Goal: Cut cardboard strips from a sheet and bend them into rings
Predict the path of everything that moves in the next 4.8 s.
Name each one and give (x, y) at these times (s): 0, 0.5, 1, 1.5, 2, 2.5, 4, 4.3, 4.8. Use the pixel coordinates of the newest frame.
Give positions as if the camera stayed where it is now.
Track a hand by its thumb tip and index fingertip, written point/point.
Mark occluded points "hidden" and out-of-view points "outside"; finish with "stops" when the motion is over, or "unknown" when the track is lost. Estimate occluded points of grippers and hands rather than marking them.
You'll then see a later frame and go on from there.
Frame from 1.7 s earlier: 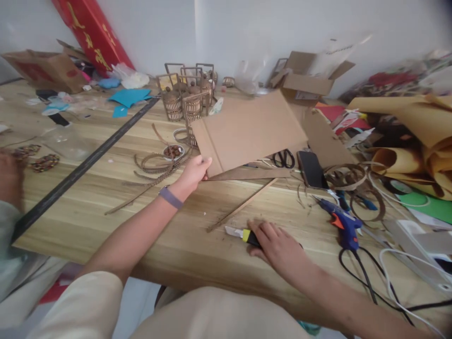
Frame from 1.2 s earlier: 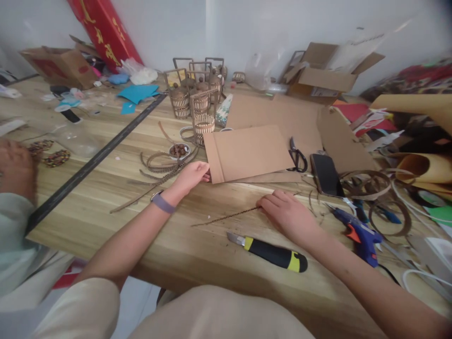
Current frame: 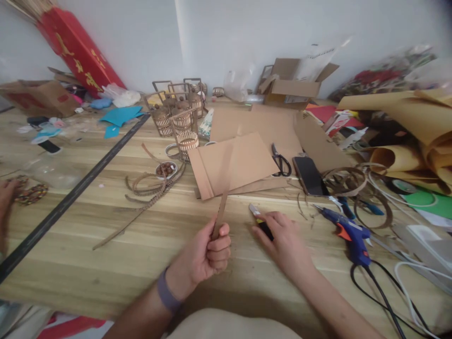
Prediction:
narrow cardboard strip: (222, 202) (256, 207) (240, 194) (237, 207) (225, 203) (222, 195) (214, 184) (213, 181) (227, 202)
left hand: (224, 216)/(217, 236) (237, 235)/(224, 255) (234, 231)/(231, 238) (240, 236)/(236, 246) (238, 230)/(233, 234) (239, 235)/(234, 229) (240, 237)/(233, 231) (240, 238)/(233, 234) (241, 238)/(234, 239)
right hand: (253, 225)/(253, 218) (281, 156)/(282, 165) (236, 226)/(238, 230) (237, 222)/(235, 227) (236, 249)/(234, 250) (243, 248)/(235, 249) (245, 247)/(240, 255) (246, 247)/(239, 255) (247, 245)/(246, 253)

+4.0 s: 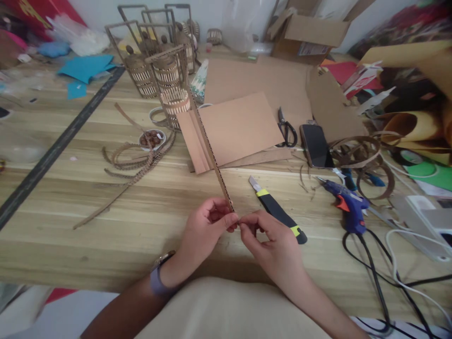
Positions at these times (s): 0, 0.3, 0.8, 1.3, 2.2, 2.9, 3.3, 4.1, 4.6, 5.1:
narrow cardboard strip: (210, 155) (208, 151) (225, 175) (237, 170) (236, 176) (241, 185) (242, 185) (247, 184) (245, 185) (247, 189)
left hand: (240, 214)/(231, 207) (240, 214)/(232, 209) (241, 214)/(232, 215) (240, 225)/(238, 233) (236, 225)/(239, 232) (234, 232)/(236, 238) (243, 220)/(249, 213) (246, 215)/(252, 215) (246, 216)/(253, 216) (247, 221)/(254, 221)
right hand: (245, 223)/(239, 231) (246, 223)/(238, 230) (247, 220)/(245, 229) (243, 224)/(243, 233) (247, 224)/(242, 227) (257, 219)/(253, 225) (246, 223)/(242, 227) (243, 219)/(240, 218) (245, 218)/(239, 219) (256, 212)/(251, 214)

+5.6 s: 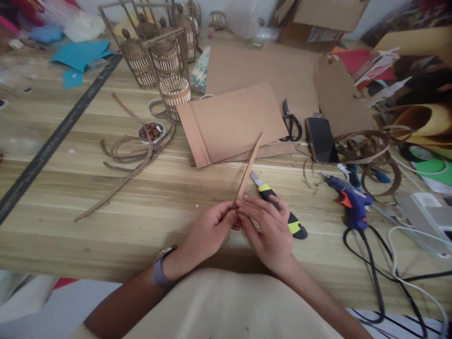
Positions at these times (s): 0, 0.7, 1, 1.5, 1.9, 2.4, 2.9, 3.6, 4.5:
narrow cardboard strip: (244, 185) (246, 185) (243, 186) (246, 189) (241, 187) (242, 192) (243, 191) (244, 189) (243, 197)
left hand: (242, 209)/(248, 212) (245, 212)/(252, 212) (240, 212)/(247, 217) (245, 216)/(254, 215) (240, 213)/(245, 219) (245, 217)/(253, 217) (242, 216)/(250, 219) (243, 214)/(250, 216) (244, 219)/(253, 220)
right hand: (243, 212)/(239, 214) (247, 213)/(244, 214) (246, 213)/(242, 216) (256, 210)/(250, 211) (246, 214)/(242, 215) (251, 214)/(246, 217) (250, 213)/(243, 214) (247, 214)/(242, 215) (252, 213)/(245, 213)

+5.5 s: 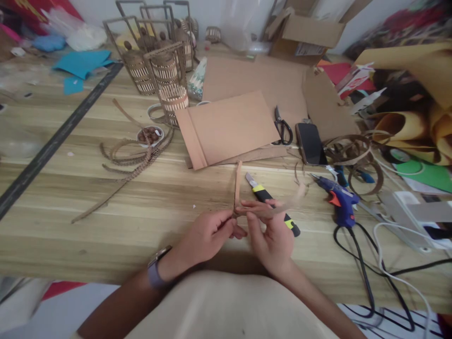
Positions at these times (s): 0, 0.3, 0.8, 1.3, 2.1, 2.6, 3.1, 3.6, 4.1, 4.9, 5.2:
left hand: (239, 221)/(247, 229) (239, 214)/(245, 219) (238, 220)/(248, 224) (236, 210)/(240, 216) (235, 210)/(239, 218) (240, 211)/(246, 219) (238, 213)/(243, 220) (239, 217)/(247, 217) (240, 215)/(248, 219) (235, 212)/(234, 225) (238, 214)/(235, 229)
right hand: (249, 211)/(243, 212) (243, 216)/(238, 217) (248, 211)/(241, 210) (240, 206)/(238, 209) (234, 216)/(231, 212) (243, 213)/(237, 211) (241, 213)/(236, 213) (249, 210)/(242, 210) (245, 213)/(239, 213) (237, 217)/(238, 213) (238, 217)/(239, 211)

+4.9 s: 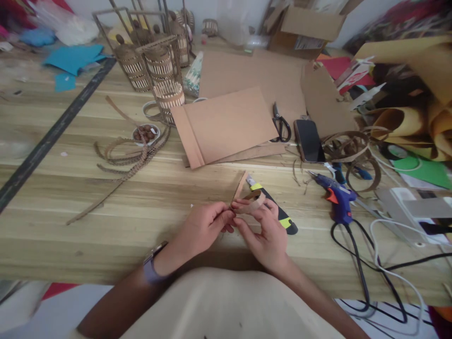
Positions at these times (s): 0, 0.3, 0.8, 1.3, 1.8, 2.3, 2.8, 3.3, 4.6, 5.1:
narrow cardboard strip: (235, 200) (233, 208) (235, 209) (237, 207) (238, 207) (237, 207) (236, 204) (237, 205) (237, 207) (238, 202)
left hand: (233, 211)/(232, 224) (235, 214)/(232, 228) (233, 217)/(233, 230) (241, 222)/(235, 228) (237, 218)/(239, 227) (241, 219)/(239, 222) (239, 214)/(240, 228) (237, 218)/(240, 225) (235, 218)/(241, 229) (240, 213)/(246, 215)
right hand: (235, 216)/(235, 213) (235, 216)/(236, 210) (236, 219)/(236, 214) (243, 213)/(241, 217) (244, 214)/(242, 218) (245, 215)/(242, 218) (242, 217)/(238, 220) (245, 214)/(242, 217) (247, 213)/(242, 216) (244, 215)/(240, 214)

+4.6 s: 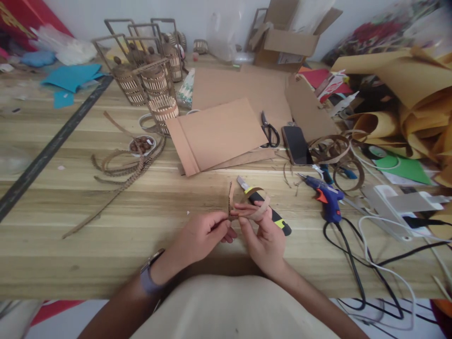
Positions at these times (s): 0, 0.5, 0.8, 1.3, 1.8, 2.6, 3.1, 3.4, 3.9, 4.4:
narrow cardboard strip: (231, 211) (232, 206) (231, 206) (229, 204) (230, 208) (230, 205) (229, 206) (229, 205) (230, 210) (215, 209)
left hand: (229, 222)/(235, 233) (233, 216)/(240, 218) (230, 218)/(237, 224) (230, 215)/(237, 220) (230, 219)/(236, 226) (229, 217)/(236, 224) (230, 215)/(238, 223) (229, 216)/(236, 222) (231, 219)/(236, 223) (221, 204)/(221, 217)
right hand: (240, 216)/(236, 219) (237, 218)/(233, 217) (236, 217)/(233, 218) (233, 218)/(232, 218) (239, 215)/(234, 218) (233, 218)/(231, 221) (234, 219)/(231, 219) (233, 218)/(230, 219) (239, 215)/(235, 217) (247, 203)/(254, 191)

